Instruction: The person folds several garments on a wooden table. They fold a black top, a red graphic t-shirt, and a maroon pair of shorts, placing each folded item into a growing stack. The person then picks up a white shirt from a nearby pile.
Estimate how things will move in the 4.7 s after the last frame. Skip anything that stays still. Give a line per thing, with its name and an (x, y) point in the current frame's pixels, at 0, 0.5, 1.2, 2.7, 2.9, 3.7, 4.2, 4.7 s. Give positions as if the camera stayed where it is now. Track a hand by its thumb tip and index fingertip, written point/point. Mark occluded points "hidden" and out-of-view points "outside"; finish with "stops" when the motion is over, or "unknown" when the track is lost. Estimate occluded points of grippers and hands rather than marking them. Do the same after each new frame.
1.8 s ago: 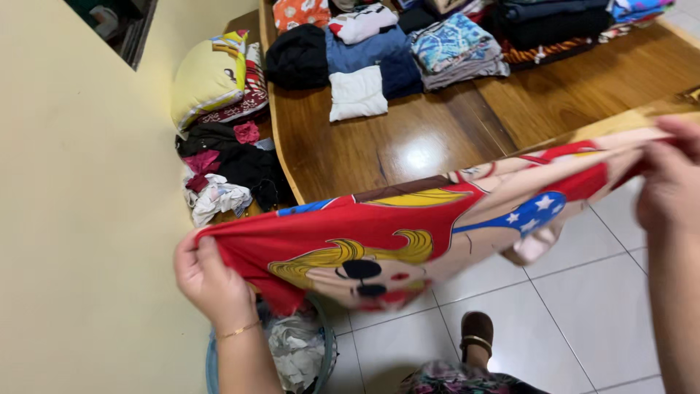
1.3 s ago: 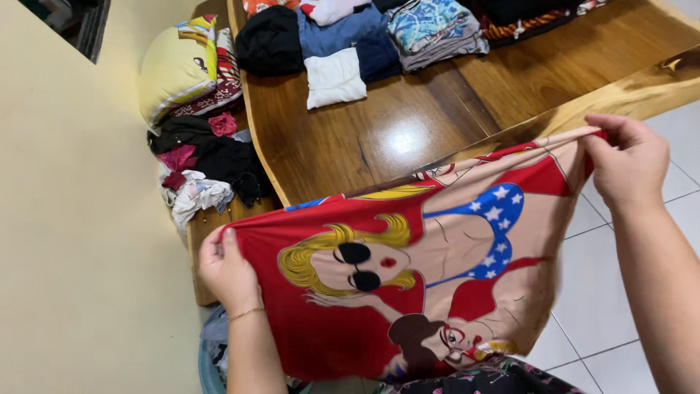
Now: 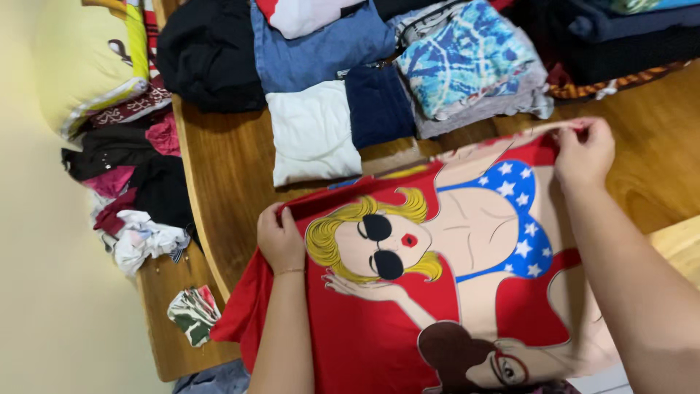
red graphic t-shirt: (427, 274) (424, 258) (393, 272) (426, 261) (428, 279) (436, 319) (436, 311) (443, 283)
left hand: (285, 208)/(281, 206) (270, 248)/(263, 235) (190, 277)/(189, 268) (292, 201)/(286, 197) (271, 230)/(268, 226) (295, 360)/(297, 357) (308, 264)/(302, 263) (290, 232)/(284, 220)
right hand: (565, 127)/(571, 124) (445, 177)/(448, 155) (354, 241)/(352, 203) (526, 134)/(523, 121) (565, 150)/(570, 145) (602, 300)/(595, 291) (554, 202)/(560, 197) (482, 185)/(489, 172)

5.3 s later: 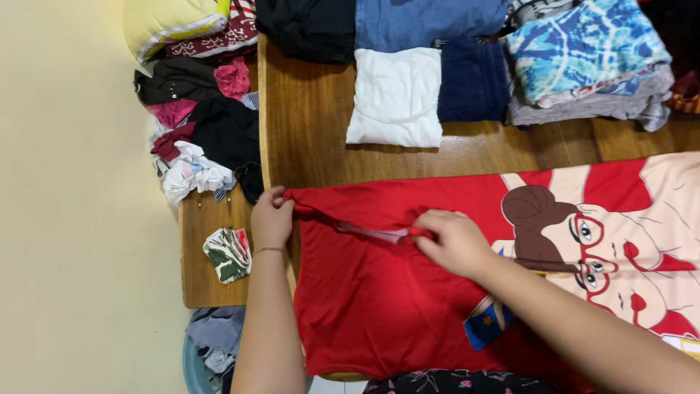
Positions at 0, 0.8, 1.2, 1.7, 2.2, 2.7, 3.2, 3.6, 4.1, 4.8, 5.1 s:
red graphic t-shirt: (498, 263) (496, 256) (494, 255) (494, 256) (500, 254) (506, 258) (501, 266) (513, 266) (525, 273) (509, 261) (531, 278)
left hand: (291, 200)/(279, 186) (331, 217)/(313, 199) (288, 214)/(275, 205) (295, 209)/(294, 204) (295, 231)/(298, 205) (289, 231)/(290, 202) (438, 286)/(434, 251) (439, 310)/(442, 256) (455, 341)/(445, 303) (473, 374)/(492, 352) (438, 348)/(442, 329)
right hand: (418, 241)/(417, 230) (395, 247)/(395, 232) (393, 255)/(394, 241) (398, 264)/(392, 241) (427, 264)/(423, 255) (443, 288)/(434, 274) (668, 256)/(667, 243) (674, 281)/outside (666, 289)/(687, 254) outside/(699, 342) outside

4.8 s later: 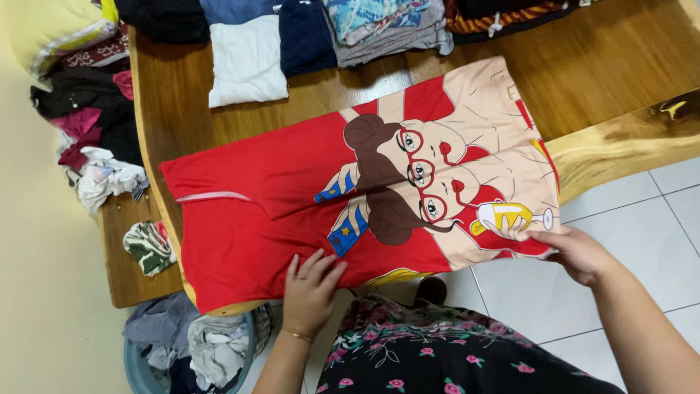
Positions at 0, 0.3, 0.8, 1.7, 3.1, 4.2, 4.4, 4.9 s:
red graphic t-shirt: (366, 192) (368, 196) (357, 161) (354, 142) (361, 138) (371, 135) (356, 131) (316, 132)
left hand: (332, 287)/(341, 263) (288, 266)/(290, 248) (271, 153)/(272, 152) (293, 169)/(276, 136) (273, 141)/(268, 130) (290, 151)/(272, 123) (275, 180)/(265, 138) (186, 212)/(184, 178)
right hand: (539, 231)/(529, 230) (583, 183)/(572, 186) (534, 78)/(523, 77) (396, 121)/(403, 91) (523, 42)/(527, 40) (299, 167)/(288, 138) (288, 174)/(281, 138) (270, 171)/(274, 131)

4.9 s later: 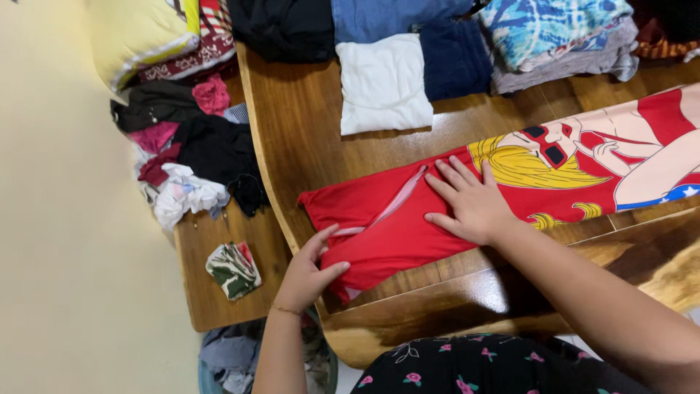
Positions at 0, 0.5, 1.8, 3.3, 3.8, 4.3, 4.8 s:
red graphic t-shirt: (503, 181) (495, 188) (501, 182) (591, 179) (584, 187) (591, 175) (594, 170)
left hand: (347, 266)/(337, 226) (341, 290)/(332, 245) (341, 260)/(328, 221) (441, 172)/(438, 159) (448, 180)/(448, 163) (497, 222)/(484, 190) (500, 221)/(475, 185)
right hand: (429, 218)/(431, 173) (431, 222)/(432, 173) (413, 229)/(414, 183) (533, 167)/(534, 134) (592, 153)/(586, 151) (570, 178)/(563, 175) (555, 214)/(565, 194)

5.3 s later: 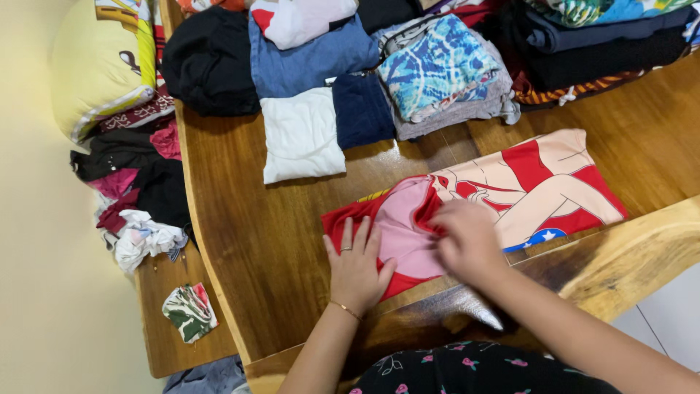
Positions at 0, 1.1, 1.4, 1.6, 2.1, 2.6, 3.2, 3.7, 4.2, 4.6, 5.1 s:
red graphic t-shirt: (465, 208) (459, 224) (446, 240) (487, 227) (501, 222) (491, 217) (498, 232) (505, 185) outside outside outside
left hand: (394, 261)/(376, 225) (342, 266)/(334, 248) (348, 251)/(340, 225) (482, 231)/(479, 192) (483, 251)/(478, 215) (488, 255)/(455, 205) (457, 239)/(433, 202) (436, 156)/(430, 119) (351, 45)/(381, 41) outside outside
right hand: (443, 235)/(433, 221) (396, 237)/(407, 199) (425, 218)/(415, 203) (490, 212)/(471, 200) (553, 193)/(551, 180) (502, 222)/(515, 181) (532, 219)/(538, 210) (565, 173)/(520, 172) outside outside outside

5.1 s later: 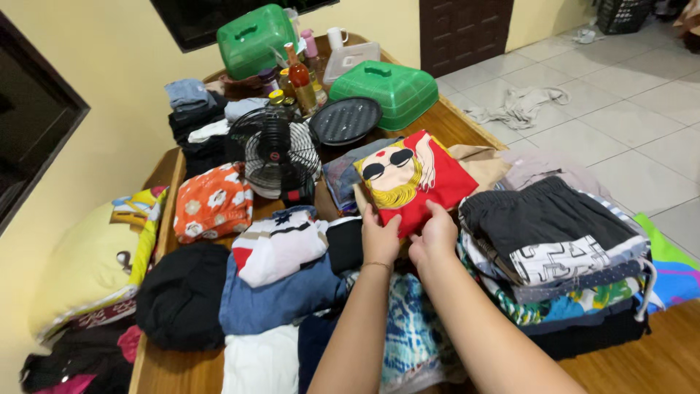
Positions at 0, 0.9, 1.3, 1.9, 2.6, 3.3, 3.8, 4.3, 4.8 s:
bundle of white, maroon and black clothes: (82, 374) (82, 374) (82, 374) (82, 374) (82, 374) (131, 393) outside outside outside
left hand: (397, 216)/(374, 202) outside outside outside outside/(100, 393) outside outside outside outside
right hand: (430, 202)/(427, 202) outside outside outside outside/(153, 390) outside outside outside outside

